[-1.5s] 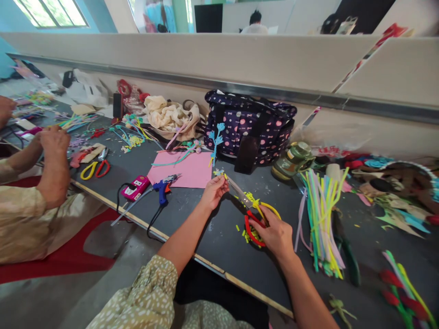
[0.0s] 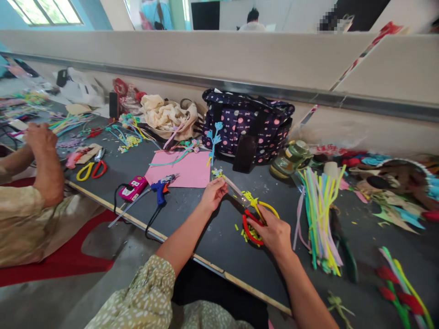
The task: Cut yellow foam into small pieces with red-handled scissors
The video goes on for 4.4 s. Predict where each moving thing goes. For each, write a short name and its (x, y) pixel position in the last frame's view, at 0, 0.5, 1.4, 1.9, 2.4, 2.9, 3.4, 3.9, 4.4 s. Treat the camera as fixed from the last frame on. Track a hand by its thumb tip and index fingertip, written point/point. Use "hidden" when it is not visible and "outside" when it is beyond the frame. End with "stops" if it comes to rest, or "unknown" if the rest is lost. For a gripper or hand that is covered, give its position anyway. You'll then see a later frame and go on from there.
scissors with red and yellow handles: (247, 203) (247, 203) (246, 203) (244, 193) (262, 196) (267, 197) (271, 198) (267, 200) (249, 205)
small yellow foam piece: hidden hidden hidden hidden hidden hidden (241, 227) (245, 212) (221, 177)
left hand: (225, 181)/(224, 183) (226, 181)/(224, 183) (226, 180)/(224, 181) (227, 180)/(228, 182) (221, 179)/(221, 181) (232, 189)/(233, 189) (241, 227)/(242, 226) (244, 213)/(243, 214) (222, 178)/(221, 179)
right hand: (251, 219)/(256, 205) (251, 220)/(256, 205) (251, 217)/(255, 204) (246, 205)/(253, 196) (262, 207)/(270, 199) (267, 209)/(271, 202) (271, 206)/(273, 201) (267, 208)/(271, 201) (252, 219)/(258, 207)

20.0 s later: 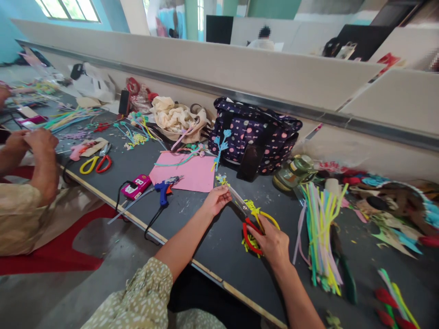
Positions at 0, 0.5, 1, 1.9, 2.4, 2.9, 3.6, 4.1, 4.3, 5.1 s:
scissors with red and yellow handles: (248, 213) (246, 203) (245, 200) (278, 217) (281, 216) (281, 216) (283, 213) (295, 215) (290, 212) (288, 214)
small yellow foam piece: (228, 187) (222, 184) (228, 190) (239, 202) hidden hidden hidden hidden hidden hidden
left hand: (230, 188)/(226, 190) (221, 182)/(219, 183) unknown
right hand: (251, 227)/(257, 215) (246, 218)/(256, 205) (249, 212)/(258, 203) (274, 227)/(281, 219) (278, 224)/(282, 218) (278, 223)/(282, 218) (280, 222)/(282, 216) (290, 218)/(288, 221) (285, 219)/(285, 221) (283, 220)/(284, 221)

